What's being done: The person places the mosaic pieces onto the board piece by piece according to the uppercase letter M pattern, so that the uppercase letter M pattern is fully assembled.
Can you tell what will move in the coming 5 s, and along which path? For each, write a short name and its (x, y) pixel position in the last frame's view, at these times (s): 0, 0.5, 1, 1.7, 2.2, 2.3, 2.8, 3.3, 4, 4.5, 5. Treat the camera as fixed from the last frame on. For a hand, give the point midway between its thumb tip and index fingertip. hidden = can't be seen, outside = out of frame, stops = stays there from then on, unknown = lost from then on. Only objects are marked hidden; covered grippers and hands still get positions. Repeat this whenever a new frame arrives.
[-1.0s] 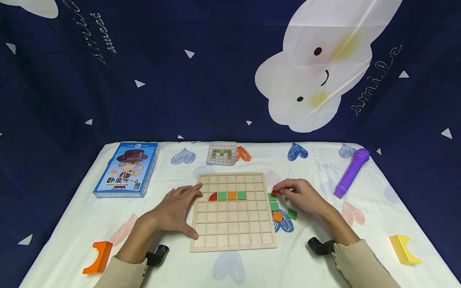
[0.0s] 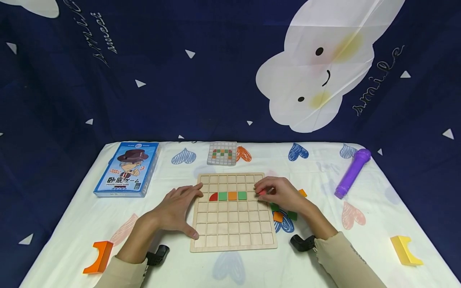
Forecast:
red quarter-circle tile: (261, 194) (255, 195) stops
right hand: (252, 197) (246, 199) (245, 200) (246, 200) (246, 200) (246, 201) (253, 193) (266, 198) (269, 201) stops

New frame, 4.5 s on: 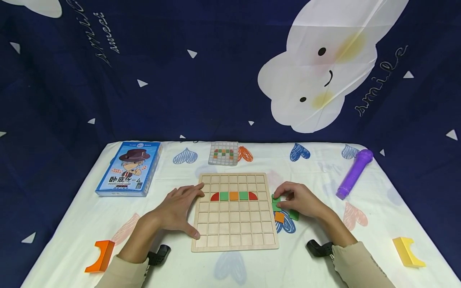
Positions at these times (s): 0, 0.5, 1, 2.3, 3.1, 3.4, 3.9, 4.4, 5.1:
green square tile: (276, 200) (278, 200) (277, 198) (228, 211) (216, 206) stops
right hand: (271, 203) (272, 203) (271, 201) (223, 215) (208, 208) (208, 209) (208, 212) (208, 213) (219, 203)

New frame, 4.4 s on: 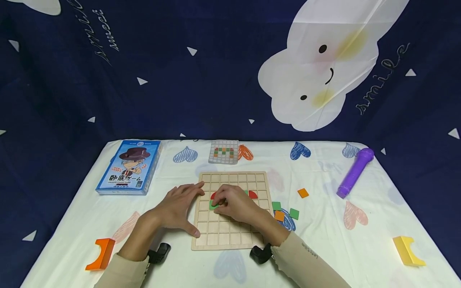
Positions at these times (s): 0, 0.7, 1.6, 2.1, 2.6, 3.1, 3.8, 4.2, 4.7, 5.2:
orange square tile: (303, 193) (303, 193) (303, 193) (303, 193) (303, 193) (303, 195) (301, 192) (290, 188) (268, 196) (246, 203)
right hand: (208, 212) (219, 202) (277, 197) (292, 198) (294, 198) (296, 196) (294, 193) (285, 190) (264, 199) (242, 206)

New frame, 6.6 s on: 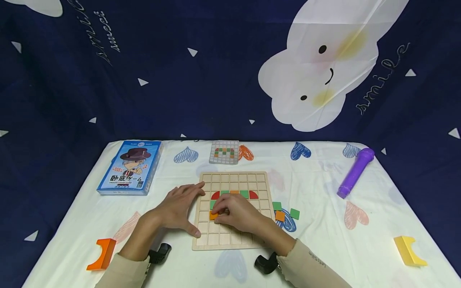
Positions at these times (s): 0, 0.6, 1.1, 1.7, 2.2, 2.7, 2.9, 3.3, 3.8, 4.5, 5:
right hand: (207, 219) (207, 220) (208, 221) (208, 218) (233, 211) (271, 201) (278, 202) (275, 207) (272, 210) stops

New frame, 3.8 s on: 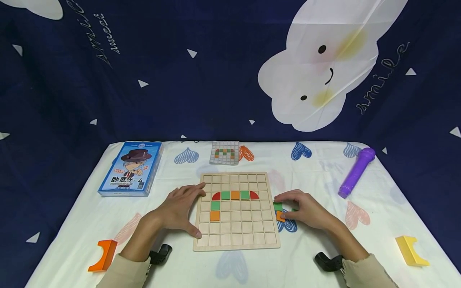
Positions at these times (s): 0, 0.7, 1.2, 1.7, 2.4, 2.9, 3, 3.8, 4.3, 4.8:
green square tile: (278, 206) (279, 209) (280, 209) (279, 204) (258, 203) (240, 203) (239, 204) (235, 205) stops
right hand: (273, 211) (273, 213) (273, 213) (274, 206) (253, 205) (235, 206) (234, 207) stops

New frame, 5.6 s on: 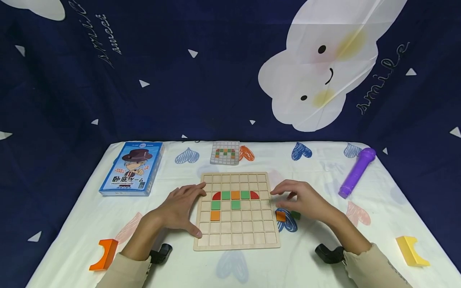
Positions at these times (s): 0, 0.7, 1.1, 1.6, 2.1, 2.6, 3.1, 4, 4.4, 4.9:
green square tile: (296, 214) (296, 214) (296, 214) (296, 214) (296, 215) (293, 206) (279, 201) (259, 205) stops
right hand: (269, 202) (291, 208) (290, 216) (290, 218) (290, 218) (287, 210) (275, 205) (254, 207) stops

